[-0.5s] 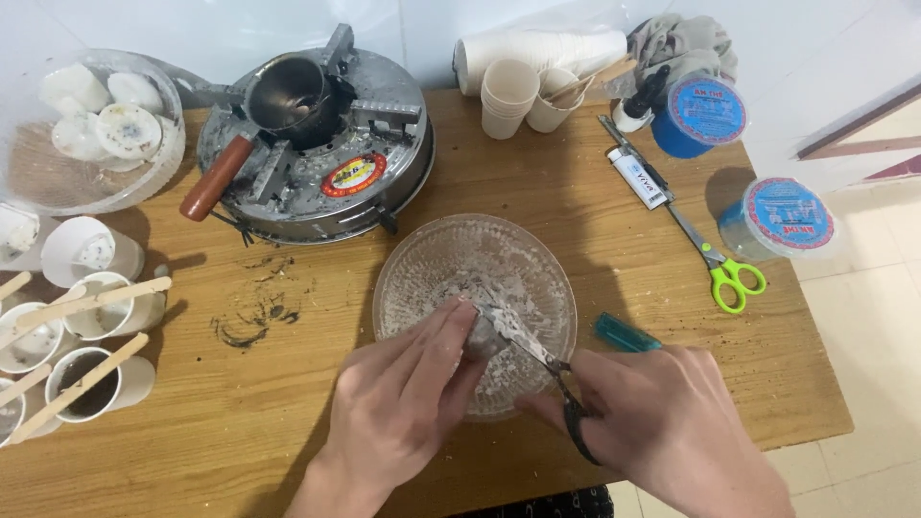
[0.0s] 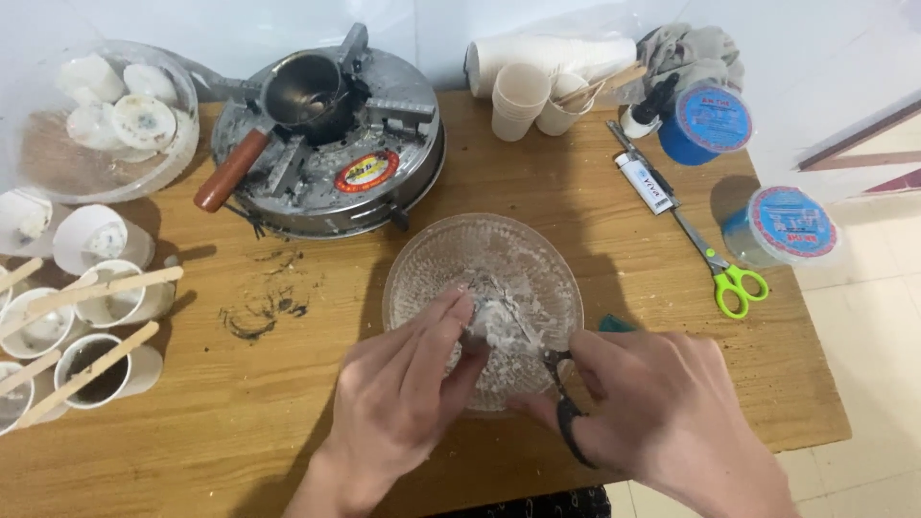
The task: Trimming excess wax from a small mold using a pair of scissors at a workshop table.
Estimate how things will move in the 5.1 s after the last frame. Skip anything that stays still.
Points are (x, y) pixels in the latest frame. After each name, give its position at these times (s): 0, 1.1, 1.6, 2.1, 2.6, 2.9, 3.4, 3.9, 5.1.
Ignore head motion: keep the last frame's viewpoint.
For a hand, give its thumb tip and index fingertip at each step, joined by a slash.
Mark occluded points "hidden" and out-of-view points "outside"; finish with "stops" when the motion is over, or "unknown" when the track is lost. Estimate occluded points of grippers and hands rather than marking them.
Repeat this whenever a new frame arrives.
left hand: (479, 333)/(466, 306) (499, 352)/(466, 306) (487, 336)/(450, 298) (485, 339)/(456, 295) (490, 353)/(471, 307) (486, 342)/(456, 303) (478, 339)/(455, 294) (502, 364)/(492, 307) (480, 342)/(472, 298)
right hand: (519, 399)/(589, 382) (518, 425)/(615, 395) (518, 397)/(601, 407) (511, 402)/(608, 397) (514, 437)/(616, 408) (514, 408)/(598, 420) (505, 399)/(598, 406) (519, 438)/(616, 399) (522, 407)/(613, 415)

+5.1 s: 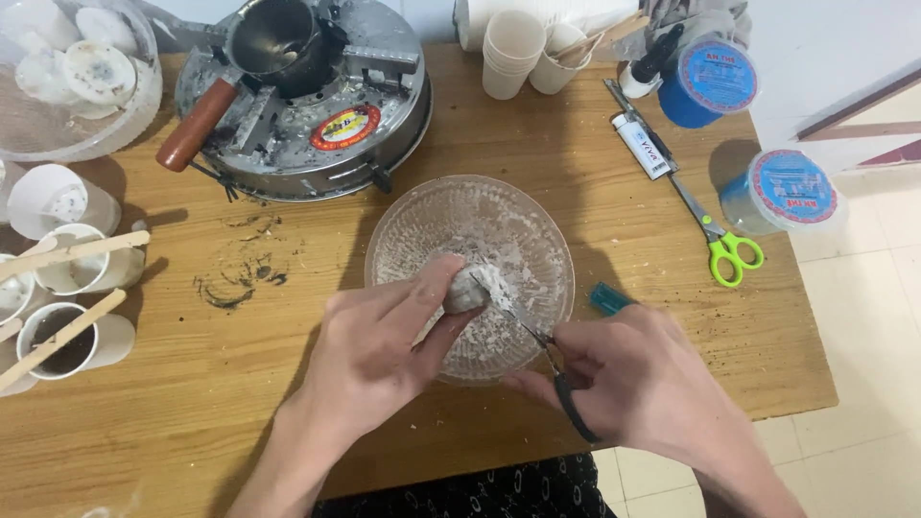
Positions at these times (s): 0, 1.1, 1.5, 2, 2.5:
black-handled scissors: (541, 341) (547, 356) (558, 356) (563, 317) (532, 277)
small gray wax-covered mold: (468, 288) (466, 277) (468, 278) (445, 266) (423, 271)
left hand: (466, 310)/(457, 264) (441, 287)/(447, 254) (429, 280)/(452, 257) (423, 277)/(422, 240) (417, 290)/(397, 246)
right hand: (509, 377)/(602, 384) (510, 391)/(615, 393) (525, 396)/(629, 395) (568, 363)/(632, 354) (584, 285)/(566, 263)

